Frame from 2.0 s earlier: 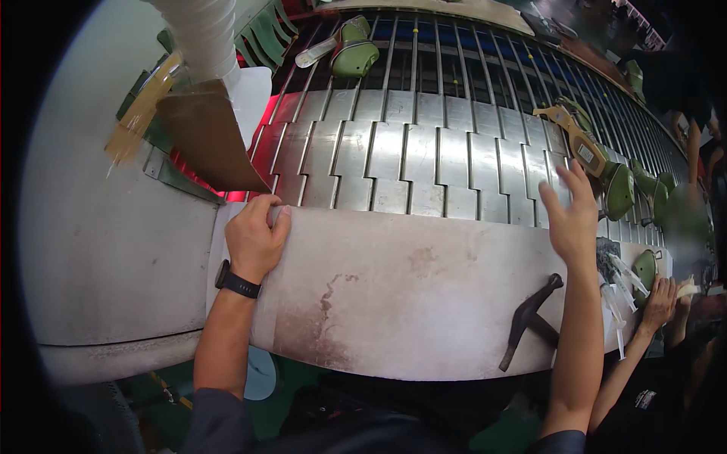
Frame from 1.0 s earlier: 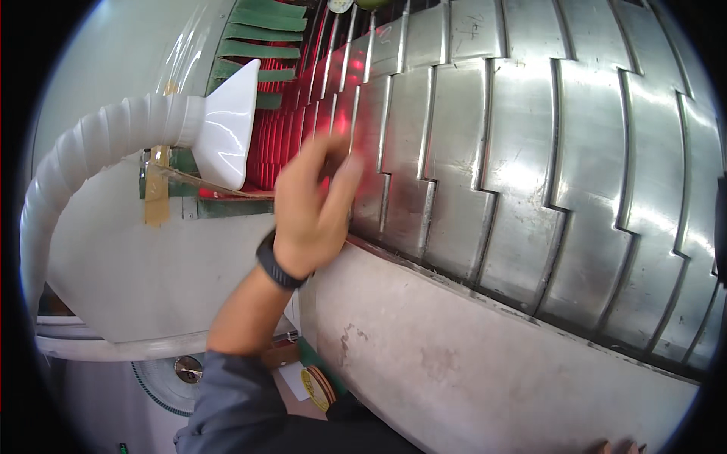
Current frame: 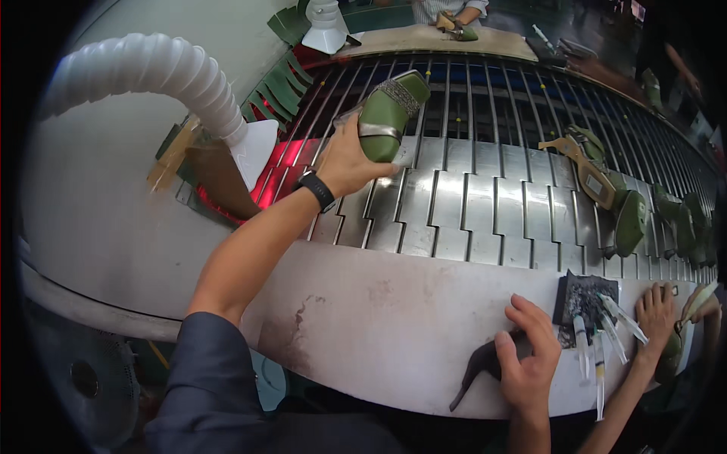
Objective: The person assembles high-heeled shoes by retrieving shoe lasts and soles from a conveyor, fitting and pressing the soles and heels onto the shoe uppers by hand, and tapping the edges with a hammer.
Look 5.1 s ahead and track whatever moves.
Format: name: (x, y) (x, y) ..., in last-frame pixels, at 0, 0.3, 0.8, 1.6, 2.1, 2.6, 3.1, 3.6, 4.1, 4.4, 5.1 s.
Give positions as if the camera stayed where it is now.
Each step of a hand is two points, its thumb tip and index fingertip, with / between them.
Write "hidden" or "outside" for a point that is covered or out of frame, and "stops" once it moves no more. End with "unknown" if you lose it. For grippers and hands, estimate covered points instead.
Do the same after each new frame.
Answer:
silver high-heeled shoe with tan sole on a green last: (389, 113) (386, 317) (367, 392) (329, 388) (320, 389) (323, 384) (322, 382) (348, 371) (350, 386) (337, 384) (327, 446)
left hand: (390, 164)/(355, 109) (352, 323)/(359, 282) (339, 364)/(368, 374) (341, 356)/(361, 341) (316, 359)/(360, 345) (280, 322)/(366, 344) (277, 338)/(364, 346) (322, 303)/(350, 309) (329, 302)/(385, 329) (305, 332)/(363, 341) (259, 442)/(329, 433)
right hand: (496, 340)/(507, 314) (520, 340)/(529, 299) (398, 397)/(417, 385) (334, 439)/(318, 436) (331, 434)/(315, 431) (332, 386)/(322, 380) (334, 384)/(324, 375) (394, 361)/(407, 344) (349, 388)/(375, 408) (331, 402)/(353, 420) (321, 443)/(344, 447)

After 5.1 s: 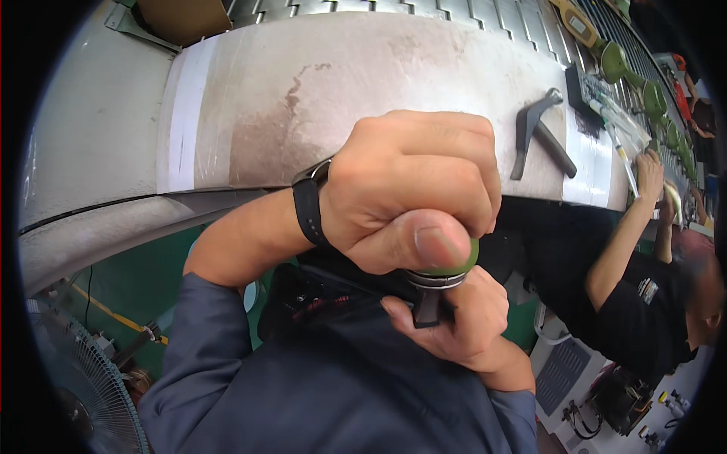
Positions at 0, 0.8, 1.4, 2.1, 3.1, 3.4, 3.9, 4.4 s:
silver high-heeled shoe with tan sole on a green last: (438, 270) (444, 148) (441, 146) (441, 147) (442, 147) (443, 155) (457, 145) (379, 108)
left hand: (432, 284)/(467, 221) (493, 28)/(482, 56) (492, 47)/(489, 60) (491, 49)/(484, 52) (500, 46)/(492, 52) (501, 48)/(493, 58) (504, 59)/(486, 47) (352, 141)/(308, 87)
right hand: (387, 293)/(431, 277) (490, 78)/(519, 117) (460, 89)/(459, 77) (451, 107)/(451, 98) (446, 182)/(456, 119) (450, 150)/(460, 111) (453, 159)/(479, 110) (433, 132)/(451, 67)

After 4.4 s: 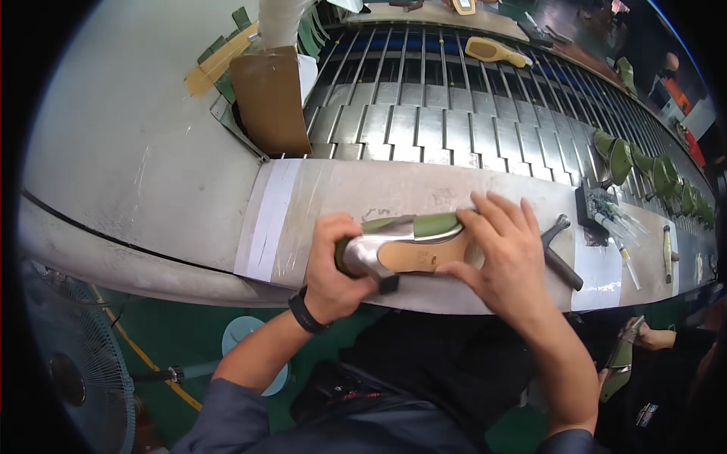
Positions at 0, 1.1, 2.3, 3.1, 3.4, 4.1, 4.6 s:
silver high-heeled shoe with tan sole on a green last: (411, 243) (417, 238) (431, 233) (434, 233) (429, 243) (440, 234) (445, 235)
dark cobbler's hammer: (550, 252) (550, 252) (550, 252) (550, 252) (541, 269) (470, 302) (532, 226)
left hand: (391, 265)/(361, 222) (406, 267)/(397, 257) (414, 272)/(427, 196) (430, 267)/(428, 188) (448, 253)/(450, 178) (452, 219)/(456, 183) (458, 250)/(460, 187)
right hand: (451, 261)/(465, 209) (428, 259)/(438, 250) (456, 254)/(448, 190) (553, 246)/(553, 217) (535, 261)/(537, 235) (436, 290)/(444, 264) (509, 224)/(511, 205)

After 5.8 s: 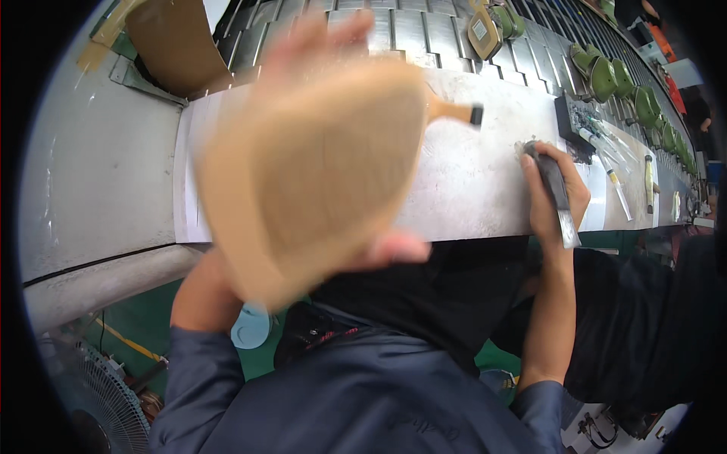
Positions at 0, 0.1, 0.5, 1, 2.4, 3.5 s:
silver high-heeled shoe with tan sole on a green last: (329, 165) (379, 183) (391, 195) (396, 201) (560, 45) (569, 56)
dark cobbler's hammer: (552, 184) (549, 197) (509, 232) (495, 157) (524, 165) (524, 165)
left hand: (422, 245)/(376, 60) (408, 259)/(391, 153) (418, 266)/(400, 228) (407, 272)/(413, 256) (358, 259)/(368, 236) (495, 300)/(484, 289)
right hand: (527, 157)/(536, 147) (522, 171)/(525, 158) (496, 226)/(483, 206) (463, 147)/(457, 140) (559, 39)/(570, 46) (525, 297)/(519, 283)

